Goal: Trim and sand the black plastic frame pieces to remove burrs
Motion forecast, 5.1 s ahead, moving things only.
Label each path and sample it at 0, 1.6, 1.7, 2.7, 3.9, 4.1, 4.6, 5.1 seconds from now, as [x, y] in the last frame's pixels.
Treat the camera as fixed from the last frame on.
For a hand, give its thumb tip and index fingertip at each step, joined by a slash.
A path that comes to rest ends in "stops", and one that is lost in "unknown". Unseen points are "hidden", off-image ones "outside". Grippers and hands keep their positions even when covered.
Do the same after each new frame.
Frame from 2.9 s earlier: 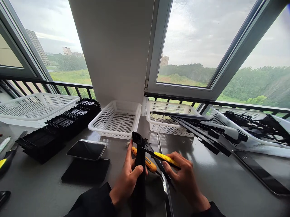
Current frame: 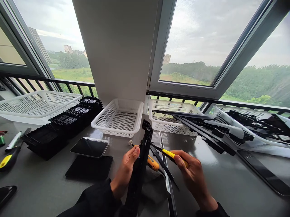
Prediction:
long black plastic frame piece: hidden [141, 169] [141, 169] [148, 169] [146, 169] [147, 168] [143, 167] [148, 166]
slim yellow utility knife: [171, 155] [167, 159] [168, 157] [169, 157] [168, 161] [167, 162] [166, 165] [169, 157]
right hand: [174, 156]/[169, 159] [171, 157]/[172, 170] [172, 156]/[172, 169] [172, 157]/[169, 166] [170, 159]/[166, 167] [170, 160]/[166, 168] [169, 162]/[170, 174] [171, 156]/[170, 166]

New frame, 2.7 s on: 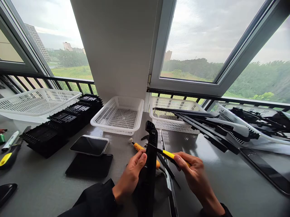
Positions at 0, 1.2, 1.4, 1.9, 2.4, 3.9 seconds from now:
long black plastic frame piece: [149, 168] [147, 167] [147, 167] [143, 166] [148, 164] [149, 156]
slim yellow utility knife: [170, 156] [169, 159] [168, 160] [167, 163] [169, 155] [173, 156]
left hand: [146, 153]/[152, 156] [144, 150]/[151, 152] [144, 149]/[151, 150] [140, 147]/[146, 146] [146, 153]/[151, 147] [146, 155]/[148, 155]
right hand: [173, 155]/[170, 165] [171, 158]/[167, 165] [171, 158]/[166, 166] [170, 160]/[171, 173] [173, 154]/[171, 165] [175, 154]/[176, 166]

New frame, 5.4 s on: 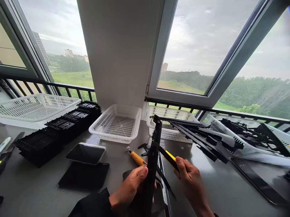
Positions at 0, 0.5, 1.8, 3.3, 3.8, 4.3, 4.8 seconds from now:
long black plastic frame piece: [153, 158] [151, 157] [148, 153] [150, 152] [151, 150] [152, 150] [156, 144]
slim yellow utility knife: [173, 159] [174, 158] [170, 160] [168, 161] [169, 162] [167, 166] [170, 165]
left hand: [147, 166]/[151, 178] [144, 163]/[152, 176] [139, 156]/[146, 170] [147, 163]/[150, 171] [147, 163]/[152, 168] [149, 164]/[153, 170] [151, 170]/[152, 173]
right hand: [175, 157]/[177, 173] [177, 157]/[179, 173] [173, 162]/[170, 166] [171, 161]/[168, 167] [173, 162]/[170, 169] [171, 164]/[168, 172] [174, 161]/[173, 170]

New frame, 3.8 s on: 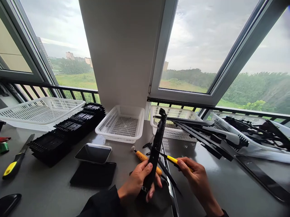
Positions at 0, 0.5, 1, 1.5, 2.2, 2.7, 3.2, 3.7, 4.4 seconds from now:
long black plastic frame piece: [156, 149] [157, 150] [161, 143] [155, 138] [155, 137] [154, 137] [153, 136] [153, 136] [149, 138]
slim yellow utility knife: [174, 160] [173, 165] [175, 164] [172, 167] [173, 167] [171, 169] [170, 170] [170, 169] [172, 165]
left hand: [154, 162]/[158, 166] [155, 163]/[159, 168] [158, 168]/[158, 171] [154, 164]/[154, 164] [152, 164]/[152, 163] [149, 166]/[151, 161] [149, 158]/[148, 161] [150, 158]/[153, 160] [156, 166]/[156, 163]
right hand: [178, 160]/[175, 167] [176, 162]/[174, 170] [179, 159]/[178, 168] [174, 164]/[173, 173] [173, 165]/[181, 178] [172, 166]/[182, 179] [170, 168]/[180, 181] [170, 166]/[177, 180] [172, 163]/[181, 177]

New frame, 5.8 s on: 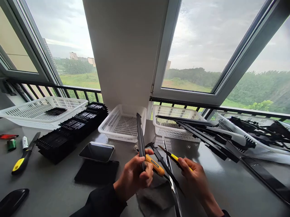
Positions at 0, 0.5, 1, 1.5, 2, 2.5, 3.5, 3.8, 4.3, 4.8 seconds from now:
long black plastic frame piece: [141, 142] [143, 138] [155, 139] [153, 135] [157, 134] [163, 133] [160, 135] [162, 138] [160, 140] [162, 141]
slim yellow utility knife: [176, 159] [175, 159] [178, 160] [171, 168] [171, 170] [177, 161] [174, 160] [175, 161] stops
left hand: [145, 160]/[154, 155] [140, 156]/[149, 152] [160, 170]/[161, 174] [160, 165]/[155, 165] [158, 169]/[156, 164] [155, 160]/[154, 167] [154, 164]/[154, 160] [156, 162]/[155, 160] [157, 164]/[157, 167] [159, 165]/[159, 169]
right hand: [179, 158]/[185, 173] [178, 159]/[183, 173] [182, 160]/[184, 173] [171, 166]/[177, 179] [171, 167]/[178, 181] [178, 162]/[179, 170] [175, 159]/[174, 167] [176, 159]/[176, 168] [174, 164]/[174, 171] [176, 163]/[175, 170]

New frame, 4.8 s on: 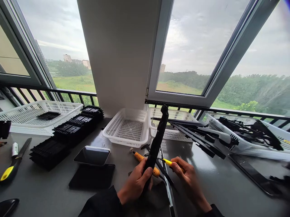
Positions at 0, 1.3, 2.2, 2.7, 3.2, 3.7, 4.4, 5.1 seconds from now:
long black plastic frame piece: [157, 142] [155, 133] [135, 141] [130, 149] [127, 150] [123, 152] [127, 151] [126, 151]
slim yellow utility knife: [170, 163] [169, 166] [173, 162] [169, 165] [169, 167] [171, 166] [170, 170] [169, 169]
left hand: [154, 166]/[155, 169] [153, 165]/[153, 165] [140, 154]/[145, 153] [146, 158]/[144, 154] [148, 163]/[146, 158] [149, 165]/[145, 163] [150, 164]/[146, 162] [150, 165]/[146, 166]
right hand: [171, 163]/[170, 170] [169, 163]/[170, 174] [175, 160]/[175, 172] [170, 164]/[170, 170] [170, 164]/[173, 173] [171, 163]/[177, 176] [169, 166]/[175, 177] [169, 165]/[173, 176]

